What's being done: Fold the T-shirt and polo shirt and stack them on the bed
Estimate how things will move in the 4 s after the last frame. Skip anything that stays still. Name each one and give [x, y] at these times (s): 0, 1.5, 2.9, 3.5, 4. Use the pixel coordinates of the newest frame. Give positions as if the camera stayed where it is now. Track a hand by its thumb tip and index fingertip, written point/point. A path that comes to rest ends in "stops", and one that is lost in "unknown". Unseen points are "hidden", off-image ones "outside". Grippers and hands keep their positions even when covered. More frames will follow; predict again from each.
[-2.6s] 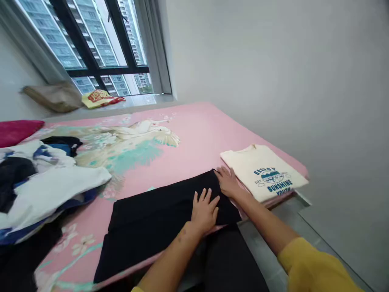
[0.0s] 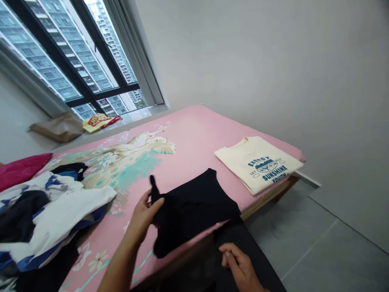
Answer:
black T-shirt with red heart print: [191, 211] [201, 200] [194, 204] [182, 223] [182, 223]
left hand: [164, 198]/[157, 189] [222, 220]/[218, 200] [192, 195]/[201, 193] [171, 252]/[168, 244] [173, 250]/[168, 247]
right hand: [227, 255]/[219, 255] [226, 249]/[221, 247] [209, 185]/[209, 172] [210, 217]/[217, 224] [206, 233]/[210, 223]

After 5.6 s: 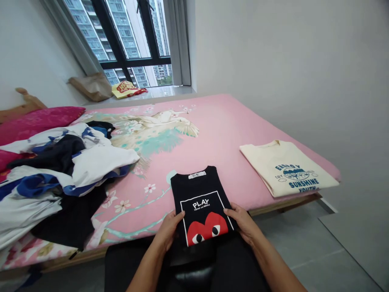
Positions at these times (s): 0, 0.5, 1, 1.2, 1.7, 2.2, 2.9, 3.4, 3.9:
black T-shirt with red heart print: [201, 208] [200, 205] [245, 186] [287, 140] [283, 155] [287, 159] [282, 160] [285, 169] [285, 169]
left hand: [187, 211]/[190, 210] [191, 215]/[190, 205] [235, 185]/[228, 175] [285, 146]/[268, 136] [289, 163]/[277, 163] [296, 173]/[285, 168] [295, 206]/[281, 203] [220, 250]/[214, 249] [162, 239]/[166, 232]
right hand: [223, 209]/[220, 204] [226, 204]/[217, 197] [285, 174]/[266, 159] [335, 134]/[314, 122] [314, 156]/[311, 158] [320, 162]/[319, 164] [281, 165]/[293, 156] unknown

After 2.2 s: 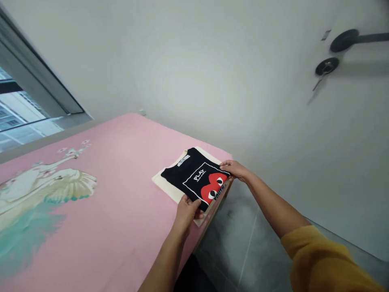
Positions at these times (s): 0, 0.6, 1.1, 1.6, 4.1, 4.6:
black T-shirt with red heart print: [198, 178] [195, 180] [201, 188] stops
left hand: [203, 199]/[196, 195] [215, 247]/[207, 243] outside outside unknown
right hand: [218, 169]/[219, 168] [194, 191]/[201, 172] unknown

